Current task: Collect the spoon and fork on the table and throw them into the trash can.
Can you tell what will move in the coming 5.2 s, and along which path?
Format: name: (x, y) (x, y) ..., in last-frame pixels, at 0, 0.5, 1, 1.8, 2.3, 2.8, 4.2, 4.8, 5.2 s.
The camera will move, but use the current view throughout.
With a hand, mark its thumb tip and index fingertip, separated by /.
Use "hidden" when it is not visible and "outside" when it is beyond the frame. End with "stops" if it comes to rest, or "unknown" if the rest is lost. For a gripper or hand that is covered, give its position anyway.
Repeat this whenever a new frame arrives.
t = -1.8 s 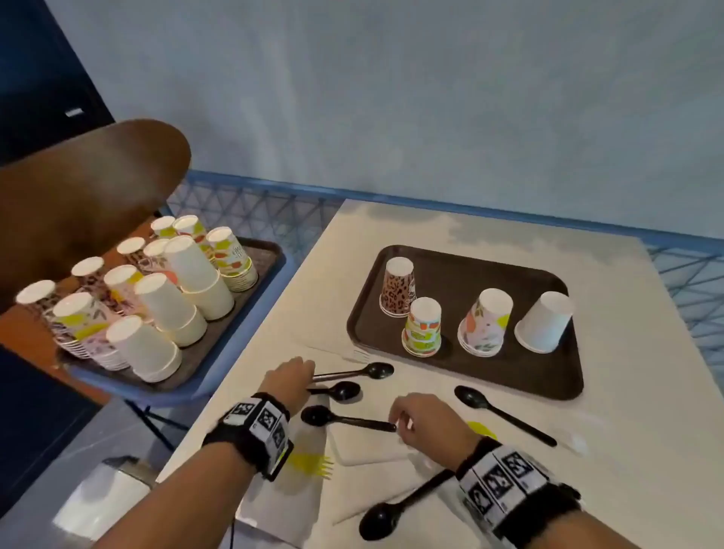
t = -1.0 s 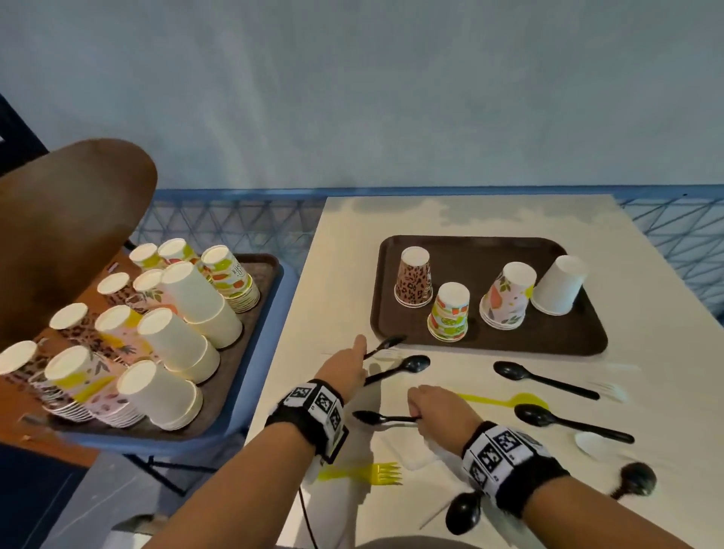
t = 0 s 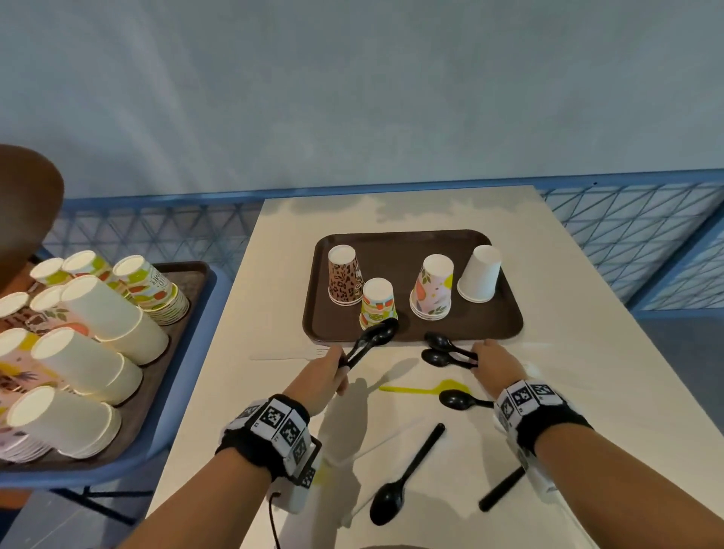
bunch of black plastic spoons: (364, 343) (388, 318) (383, 333) (341, 350) (366, 347) (439, 337) (461, 333) stops
bunch of white and yellow plastic cutlery: (511, 423) (511, 423) (511, 423) (511, 423) hidden hidden hidden (528, 366) (528, 378)
left hand: (346, 366)/(346, 373) (418, 331)/(407, 343) (393, 333)/(398, 348) (353, 352)/(354, 377) (379, 351)/(378, 372) (447, 345)/(443, 363) (491, 345)/(481, 354) (488, 337)/(483, 344) (484, 339)/(479, 348)
right hand: (478, 362)/(474, 355) (426, 343)/(421, 353) (466, 377)/(463, 374) (420, 456)/(408, 437) (454, 407)/(447, 400) (510, 458)/(517, 438) (483, 372)/(486, 386) (556, 379)/(551, 368) (549, 374)/(548, 368)

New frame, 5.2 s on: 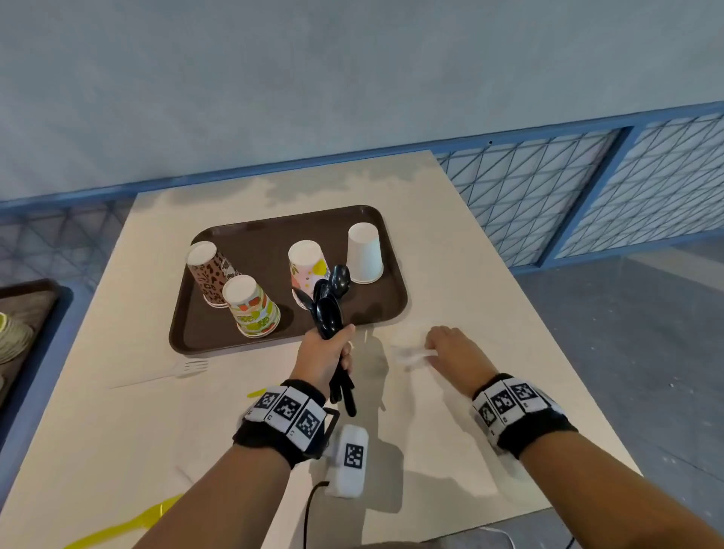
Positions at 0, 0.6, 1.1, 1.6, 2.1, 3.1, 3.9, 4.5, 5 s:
bunch of black plastic spoons: (330, 321) (275, 349) (157, 395) (78, 425) (53, 431) outside outside (84, 395) (76, 377)
bunch of white and yellow plastic cutlery: (414, 355) (421, 330) (282, 438) (261, 444) (219, 452) outside (177, 360) (291, 374) (285, 369)
left hand: (353, 327)/(343, 340) (299, 355)/(286, 371) (189, 396)/(167, 416) (121, 425)/(88, 450) (97, 434)/(65, 456) outside (26, 449)/outside (113, 413)/(78, 430) (107, 389)/(81, 403)
right hand: (429, 350)/(430, 343) (434, 343)/(441, 338) (290, 458)/(292, 424) (277, 447)/(273, 434) (223, 465)/(230, 430) outside/(102, 525) (190, 389)/(199, 370) (296, 397)/(319, 389) (298, 394)/(312, 380)

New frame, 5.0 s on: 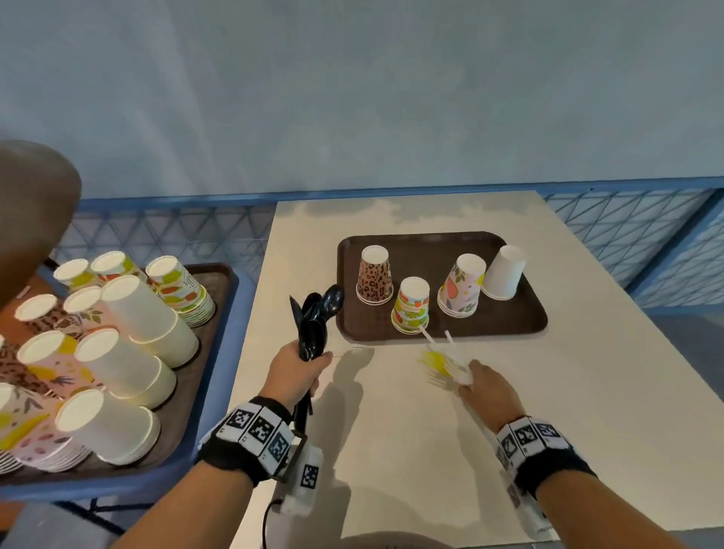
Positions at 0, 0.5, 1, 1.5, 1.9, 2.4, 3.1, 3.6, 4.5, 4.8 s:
bunch of black plastic spoons: (311, 338) (234, 369) (226, 401) (241, 391) (163, 436) outside outside outside hidden hidden
bunch of white and yellow plastic cutlery: (446, 362) (309, 366) (298, 375) (317, 386) (260, 363) outside outside outside hidden hidden
left hand: (329, 353)/(317, 360) (258, 377)/(246, 390) (252, 405)/(242, 416) (266, 393)/(258, 410) (203, 419)/(195, 454) outside outside outside outside outside
right hand: (461, 385)/(469, 377) (329, 347)/(315, 343) (321, 370)/(313, 356) (341, 383)/(336, 372) (269, 381)/(279, 389) outside outside outside outside outside

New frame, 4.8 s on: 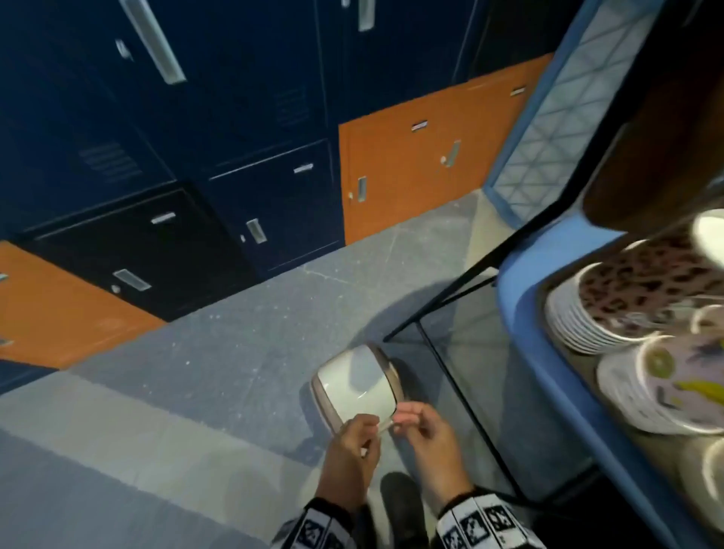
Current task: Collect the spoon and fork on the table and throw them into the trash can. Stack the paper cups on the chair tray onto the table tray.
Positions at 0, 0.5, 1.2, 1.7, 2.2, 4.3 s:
stack of white paper cups: (705, 475) (705, 475) outside outside outside outside
left hand: (382, 442)/(393, 426) outside outside outside outside unknown
right hand: (400, 425)/(393, 415) outside outside outside outside unknown

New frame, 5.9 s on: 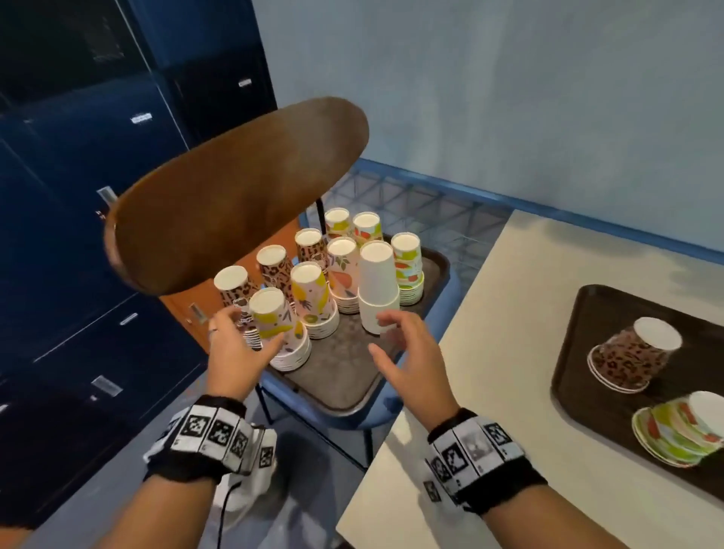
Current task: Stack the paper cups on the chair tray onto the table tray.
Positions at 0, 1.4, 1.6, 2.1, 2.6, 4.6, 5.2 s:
stack of pink fruit-print cups: (278, 327) (304, 331) (338, 329) (579, 364) outside outside hidden
stack of pink fruit-print cups: (315, 299) (360, 323) (400, 328) outside outside outside outside
left hand: (286, 337)/(246, 311) (322, 363)/(305, 315) (356, 368)/(342, 313) (624, 436)/(594, 348) outside unknown
right hand: (371, 346)/(377, 318) (340, 349)/(364, 315) (373, 353)/(402, 320) (679, 439)/outside outside unknown

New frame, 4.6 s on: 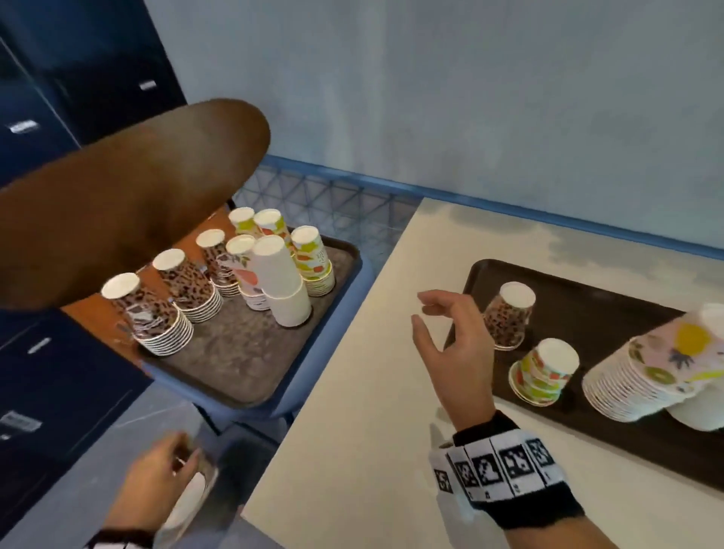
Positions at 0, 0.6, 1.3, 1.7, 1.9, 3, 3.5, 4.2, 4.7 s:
stack of leopard-print cups: (146, 314) (150, 311) (178, 325) (196, 330) (195, 330) (529, 250) (504, 305) (500, 323) (500, 323)
stack of leopard-print cups: (188, 285) (188, 285) (214, 303) (238, 322) (243, 327) (642, 359) (678, 395) (553, 315) (507, 285)

